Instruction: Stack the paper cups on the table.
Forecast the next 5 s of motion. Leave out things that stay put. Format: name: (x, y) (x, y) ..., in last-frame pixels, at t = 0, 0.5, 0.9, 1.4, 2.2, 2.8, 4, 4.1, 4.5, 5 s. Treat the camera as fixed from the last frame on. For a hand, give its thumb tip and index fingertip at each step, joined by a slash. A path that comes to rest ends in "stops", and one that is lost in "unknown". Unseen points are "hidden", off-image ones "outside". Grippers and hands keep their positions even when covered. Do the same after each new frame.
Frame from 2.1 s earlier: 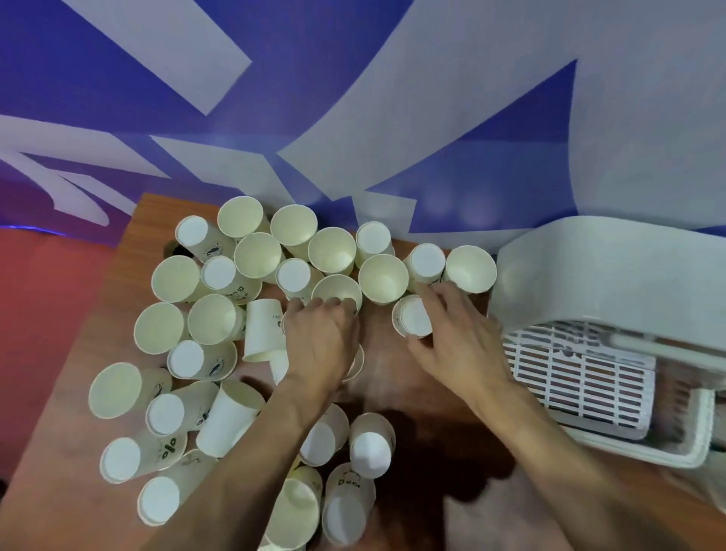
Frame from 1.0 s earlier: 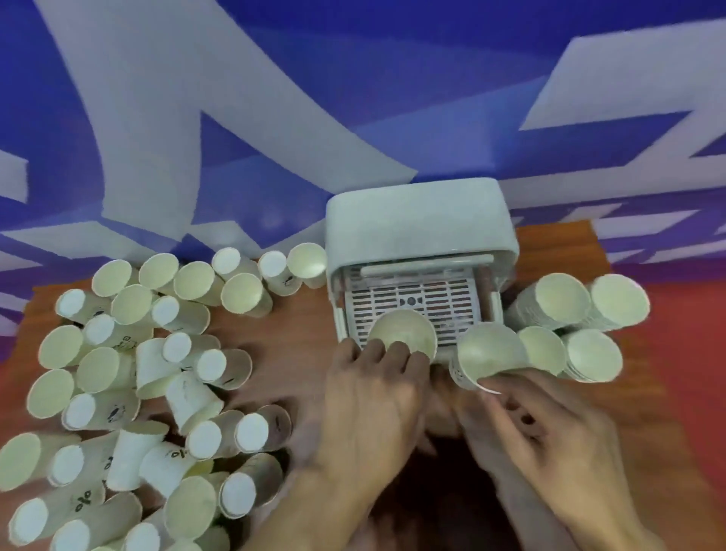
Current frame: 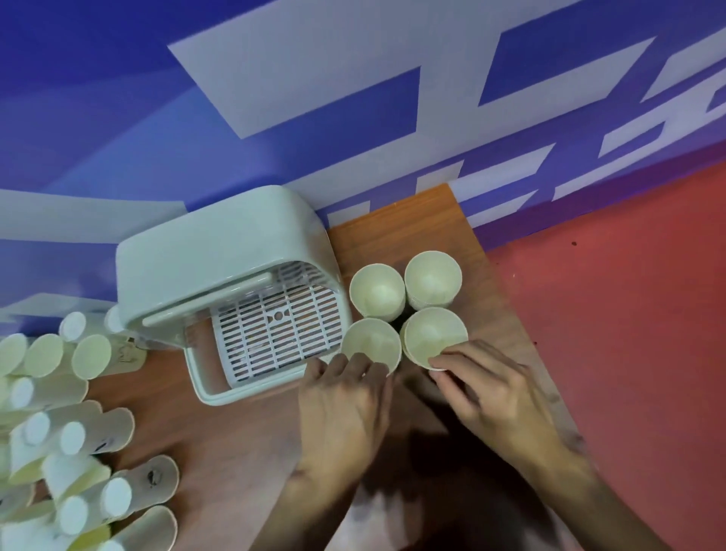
white paper cup: (434, 336) (425, 334) (400, 345) (400, 345) (400, 345) (400, 345) hidden hidden hidden hidden
white paper cup: (105, 357) (105, 357) (105, 357) (105, 351) (66, 390) (340, 345) (384, 348) stops
white paper cup: (149, 308) (149, 308) (149, 308) (149, 308) (104, 381) (439, 352) (432, 336) stops
white paper cup: (84, 511) (84, 511) (84, 511) (84, 511) (84, 511) (84, 511) (84, 511) (84, 511) (88, 503) (94, 493)
left hand: (384, 373)/(376, 385) (381, 382)/(381, 386) (218, 415)/(213, 423) (94, 368)/(86, 368) (28, 426)/(33, 442) (336, 391)/(330, 403) (355, 383)/(353, 386) (308, 388)/(303, 390) (79, 469)/(93, 460) (74, 505)/(64, 502)
right hand: (439, 369)/(437, 362) (426, 366)/(420, 363) (228, 423)/(226, 415) (134, 367)/(106, 325) (103, 417)/(98, 414) (437, 399)/(426, 383) (378, 377)/(372, 373) (314, 389)/(311, 383) (129, 466)/(116, 448) (106, 495)/(108, 484)

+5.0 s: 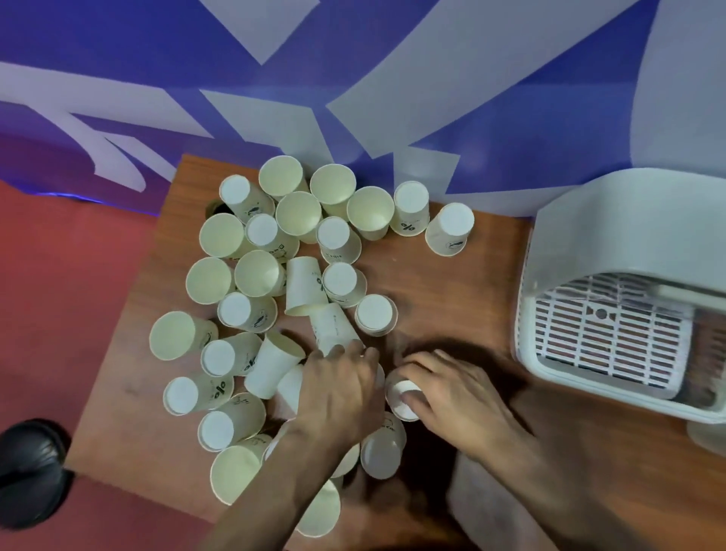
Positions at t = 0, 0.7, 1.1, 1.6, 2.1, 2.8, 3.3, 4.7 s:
white paper cup: (372, 375) (415, 337) (434, 394) (495, 368) outside outside outside hidden
white paper cup: (404, 396) (463, 335) (471, 379) (552, 387) outside outside outside hidden
white paper cup: (316, 508) (316, 508) (316, 508) (316, 508) (316, 508) (316, 508) (316, 508) (314, 482)
white paper cup: (345, 458) (345, 458) (345, 458) (345, 458) (345, 458) (345, 458) (345, 458) (333, 443)
left hand: (380, 385)/(367, 374) (424, 361)/(400, 348) (426, 377)/(418, 337) (495, 394)/(480, 387) outside outside outside (345, 518)/(328, 531)
right hand: (406, 393)/(399, 380) (483, 341)/(479, 331) (468, 373)/(478, 336) (554, 417)/(559, 411) outside outside outside (376, 482)/(365, 483)

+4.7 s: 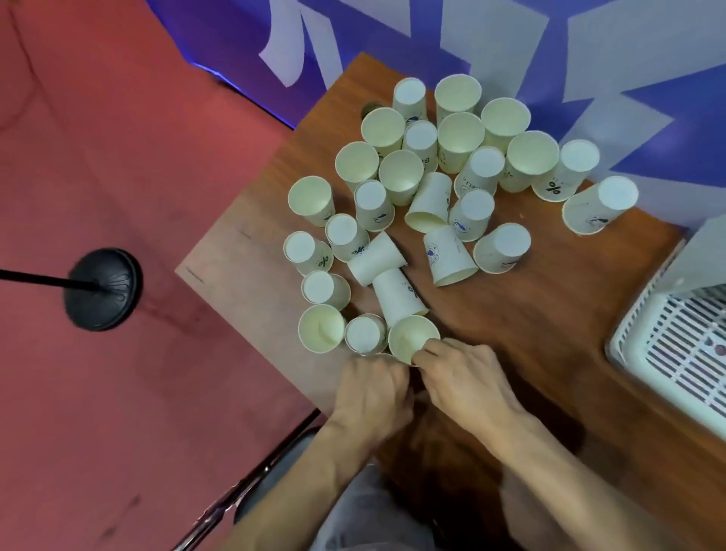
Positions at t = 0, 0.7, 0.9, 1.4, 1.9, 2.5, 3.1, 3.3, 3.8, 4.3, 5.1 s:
white paper cup: (386, 361) (674, 427) outside outside outside outside stops
white paper cup: (413, 340) outside outside outside outside stops
white paper cup with % mark: (365, 334) (365, 334) (365, 334) (365, 334) (365, 334) (365, 334) (374, 337) (377, 337) (459, 334) (533, 305) outside
white paper cup: (462, 365) (462, 365) (462, 365) (462, 365) (462, 365) (462, 365) (455, 352) (447, 345) (508, 348) (565, 348) outside
left hand: (401, 401)/(390, 399) (720, 521)/outside outside outside outside outside (386, 345)/(377, 316) (357, 357)/(359, 325) (446, 360)/(431, 326) (530, 337)/(520, 288) outside/(725, 425)
right hand: (436, 388)/(431, 382) outside outside outside outside outside (453, 379)/(466, 330) (440, 361)/(457, 334) (503, 360)/(526, 339) (555, 368)/(582, 363) outside

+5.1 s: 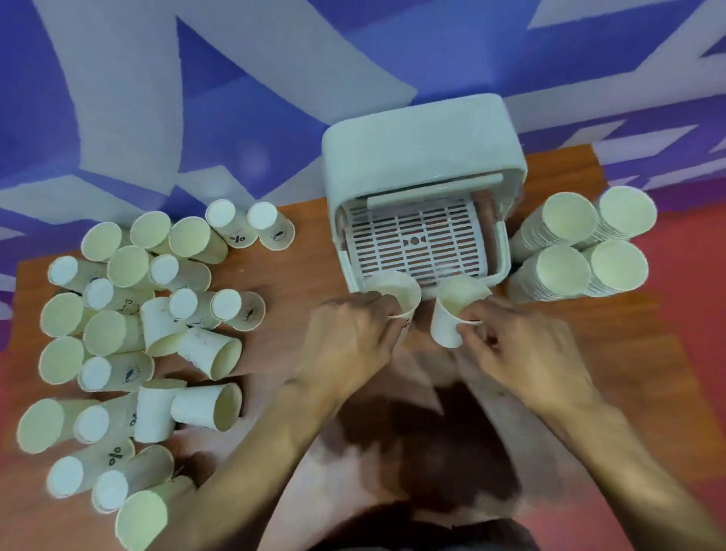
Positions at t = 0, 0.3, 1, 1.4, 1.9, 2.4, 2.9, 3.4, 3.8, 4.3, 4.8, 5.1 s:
white paper cup with % mark: (392, 295) (562, 241) (572, 265) (556, 271) (568, 271) (568, 271) (568, 271) (568, 271) (568, 271) hidden hidden hidden
white paper cup: (457, 309) (634, 241) (630, 263) (609, 268) (624, 268) (624, 268) (624, 268) (624, 268) (624, 268) hidden hidden hidden
white paper cup with % mark: (206, 407) (206, 407) (206, 407) (206, 407) (206, 407) (195, 396) (220, 397) (246, 398) (345, 332) (592, 257) (566, 272) (556, 274)
white paper cup with blue logo: (210, 352) (210, 352) (210, 352) (210, 352) (210, 352) (210, 352) (208, 343) (240, 354) (417, 289) (684, 257) (632, 266) (618, 270)
left hand: (402, 318)/(392, 314) (586, 271)/(565, 275) (596, 295)/(586, 286) (573, 299)/(565, 301) (486, 320)/(480, 319) (196, 418)/(204, 395) (196, 408)/(219, 400) (200, 422)/(211, 416) (336, 381)/(332, 369) (599, 292)/(595, 294) (592, 296)/(577, 291) (554, 316)/(572, 311)
right hand: (464, 333)/(462, 321) (655, 278)/(653, 270) (665, 291)/(652, 282) (629, 288)/(616, 295) (509, 322)/(500, 322) (238, 369)/(229, 363) (210, 345)/(217, 358) (235, 352)/(242, 363) (427, 315)/(425, 319) (710, 303)/(701, 288) (669, 288)/(661, 276) (649, 287)/(635, 297)

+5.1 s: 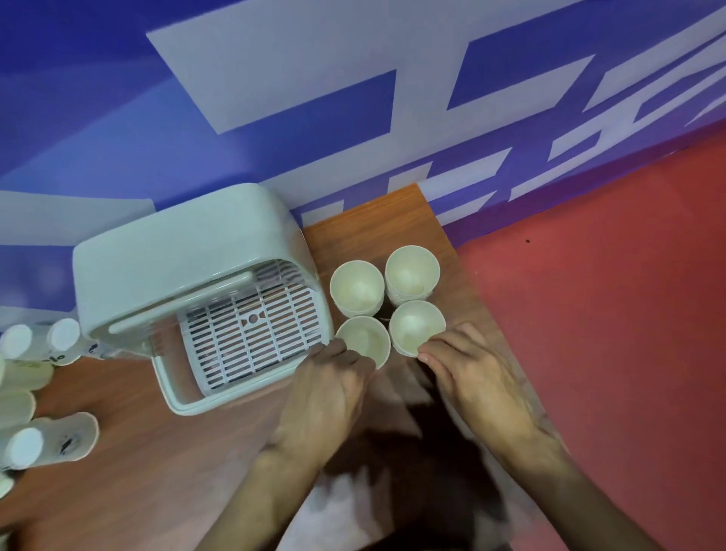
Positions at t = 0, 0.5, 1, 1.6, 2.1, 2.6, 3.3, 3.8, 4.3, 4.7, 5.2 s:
white paper cup: outside outside outside outside outside outside (261, 410) (274, 407) stops
white paper cup: outside outside outside outside outside outside (303, 395) stops
white paper cup with blue logo: outside outside outside outside outside outside outside outside outside outside (38, 492)
white paper cup with blue logo: (59, 438) (59, 438) (59, 438) (59, 438) (59, 438) (59, 438) (59, 438) (59, 438) (49, 446) (69, 436) (93, 469)
left hand: (353, 395)/(357, 393) (359, 383)/(352, 382) outside outside outside outside (248, 478)/(245, 468) (201, 480)/(198, 456) outside outside (19, 520)/(16, 496)
right hand: (426, 352)/(426, 359) (397, 365)/(394, 357) outside outside outside outside (315, 431)/(310, 424) (240, 481)/(223, 464) (2, 491)/outside (25, 470)/(8, 438) (55, 493)/(38, 454)

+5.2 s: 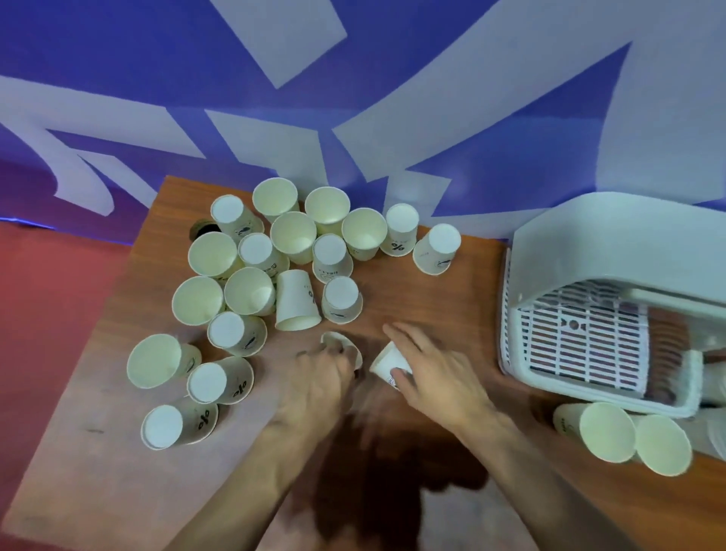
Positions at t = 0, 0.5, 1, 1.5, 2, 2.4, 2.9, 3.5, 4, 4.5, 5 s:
white paper cup with blue logo: (341, 350) (452, 334) (663, 403) (630, 438) (577, 427) (588, 422) stops
white paper cup with blue logo: (391, 362) (506, 357) outside (692, 456) (667, 446) stops
white paper cup with % mark: (178, 424) (178, 424) (178, 424) (178, 424) (178, 424) (178, 424) (178, 424) (201, 412) (200, 416) (232, 449) (450, 404)
white paper cup with % mark: (219, 382) (219, 382) (219, 382) (219, 382) (219, 382) (219, 382) (219, 382) (223, 381) (242, 389) (273, 416) (515, 409)
left hand: (347, 370)/(345, 347) (468, 370)/(457, 371) (718, 460)/(693, 461) (675, 492)/(666, 491) (593, 489)/(602, 486) (651, 478)/(628, 459) (359, 420)/(354, 411) (205, 431)/(186, 406) (214, 455)/(179, 421) (218, 438)/(220, 410) (467, 453)/(446, 454)
right hand: (394, 370)/(388, 327) (516, 384)/(512, 378) outside (709, 503)/(700, 491) (683, 487)/(676, 485) (696, 484)/(695, 466) (386, 441)/(378, 430) (221, 398)/(201, 366) (230, 450)/(226, 408) (243, 417)/(235, 396) (525, 471)/(522, 460)

